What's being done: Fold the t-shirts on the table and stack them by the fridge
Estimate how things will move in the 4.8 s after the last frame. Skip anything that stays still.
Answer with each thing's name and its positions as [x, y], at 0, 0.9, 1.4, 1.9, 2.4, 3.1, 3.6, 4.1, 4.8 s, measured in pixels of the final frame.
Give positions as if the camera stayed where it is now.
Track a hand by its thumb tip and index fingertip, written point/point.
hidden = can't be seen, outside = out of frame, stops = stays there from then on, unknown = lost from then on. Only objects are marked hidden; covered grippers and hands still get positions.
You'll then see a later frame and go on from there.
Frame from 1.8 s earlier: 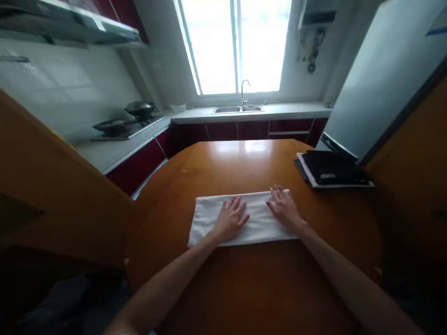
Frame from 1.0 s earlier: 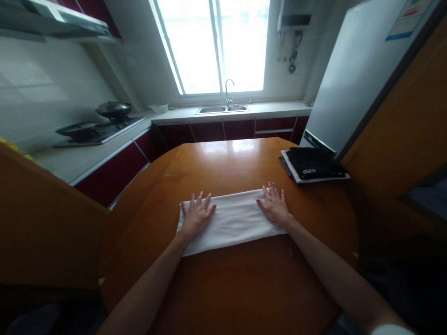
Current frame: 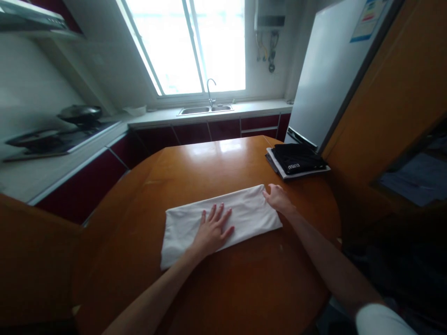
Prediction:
small white t-shirt: [227, 219] [226, 220] [197, 231] [206, 229] [193, 233] [191, 234] [191, 234] [193, 233] [194, 232]
left hand: [231, 227]/[231, 210] [230, 227]/[230, 211] [220, 211]/[221, 199] [213, 213]/[208, 193] [177, 240]/[172, 217] [172, 240]/[170, 217] [166, 228]/[167, 214] [184, 223]/[179, 210] [185, 223]/[180, 210]
right hand: [262, 191]/[267, 187] [260, 204]/[260, 199] [223, 225]/[217, 219] [231, 217]/[227, 212] [223, 253]/[206, 243] [225, 250]/[207, 244] [229, 252]/[205, 243] [207, 240]/[199, 225] [200, 214]/[202, 199]

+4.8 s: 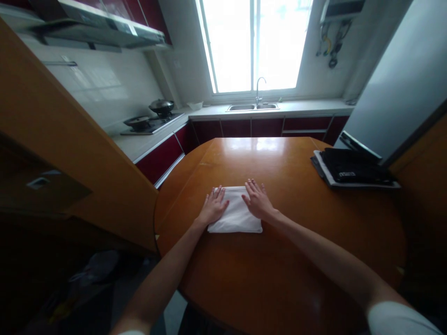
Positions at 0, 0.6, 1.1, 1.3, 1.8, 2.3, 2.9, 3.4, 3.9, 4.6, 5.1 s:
small white t-shirt: [235, 209] [236, 208] [235, 209] [236, 207] [265, 194] [351, 190] [405, 144] [373, 154] [357, 157] [344, 160] [354, 161]
left hand: [229, 200]/[225, 189] [217, 193]/[212, 193] [223, 192]/[217, 187] [224, 189]/[216, 179] [249, 184]/[240, 168] [323, 174]/[317, 167] [379, 128]/[372, 122] [348, 138]/[343, 138] [337, 138]/[330, 141] [317, 141]/[312, 141] [275, 167]/[272, 164]
right hand: [244, 195]/[245, 183] [262, 204]/[257, 199] [259, 205]/[254, 199] [259, 202]/[258, 191] [293, 186]/[290, 180] [388, 183]/[388, 185] outside [389, 132]/[393, 135] [363, 139]/[369, 139] [349, 148]/[351, 144] [346, 151]/[339, 145]

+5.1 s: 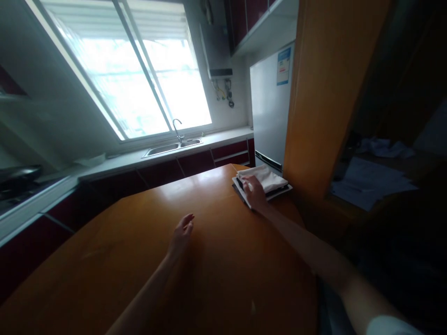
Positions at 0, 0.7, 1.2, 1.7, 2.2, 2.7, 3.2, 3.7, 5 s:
small white t-shirt: [265, 179] [265, 179] [265, 179] [265, 179] [265, 179] [265, 179] [262, 178] [253, 197] [194, 300]
left hand: [195, 220]/[194, 215] [190, 254]/[190, 238] unknown
right hand: [245, 182]/[240, 177] [193, 252]/[196, 234] [193, 255]/[195, 238] unknown

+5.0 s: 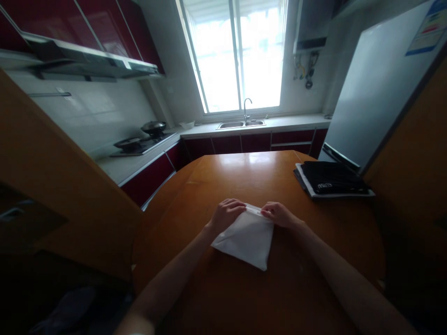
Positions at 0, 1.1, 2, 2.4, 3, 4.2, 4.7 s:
small white t-shirt: [247, 236] [227, 228] [176, 155] [180, 175] [185, 181] stops
left hand: [245, 210]/[247, 212] [218, 201]/[208, 202] [119, 85]/[150, 97] [168, 103]/[169, 113] [161, 181]/[159, 182] [189, 186]/[186, 185] [192, 191]/[192, 185]
right hand: [262, 212]/[263, 215] [265, 202]/[263, 210] [261, 207]/[261, 215] stops

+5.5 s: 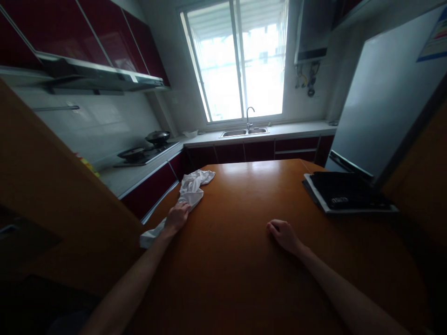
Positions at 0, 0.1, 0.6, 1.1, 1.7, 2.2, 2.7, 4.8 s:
small white t-shirt: [185, 199] [189, 208] stops
black t-shirt with white and yellow print: [346, 191] [346, 191] [348, 187] [354, 199] [273, 253] [276, 255] [273, 266] hidden
left hand: [188, 210]/[193, 207] [196, 215]/[200, 209] [252, 224]/[256, 223] [246, 217]/[249, 215] [252, 224]/[256, 224] [256, 233]/[260, 230] [261, 248]/[269, 237] unknown
right hand: [269, 224]/[269, 233] [268, 224]/[269, 233] [335, 197]/[331, 192] [321, 196]/[318, 199] [283, 225]/[282, 227] [255, 261]/[252, 262] outside/[229, 305] [282, 215]/[279, 215]

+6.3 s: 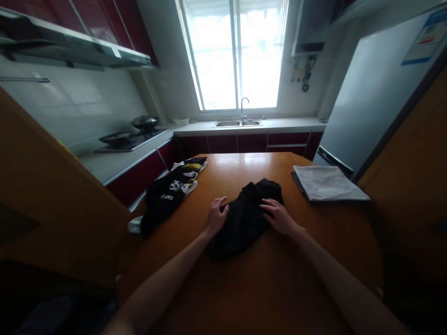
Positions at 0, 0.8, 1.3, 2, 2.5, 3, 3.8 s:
plain black t-shirt: [246, 219] [239, 233] [185, 118] [170, 191] [178, 185] stops
large white t-shirt: [327, 183] [327, 183] [327, 183] [327, 183] [334, 181] [295, 235] [253, 255]
left hand: [227, 204]/[228, 197] [230, 208]/[230, 205] [153, 102]/[167, 114] [169, 210]/[163, 200] [171, 195]/[165, 186] [193, 196]/[194, 190] [228, 222]/[227, 219]
right hand: [264, 213]/[259, 207] [276, 199]/[274, 205] [278, 201]/[277, 205] [275, 201]/[274, 205] [315, 194]/[314, 194] [259, 226]/[255, 227] [275, 203]/[271, 204]

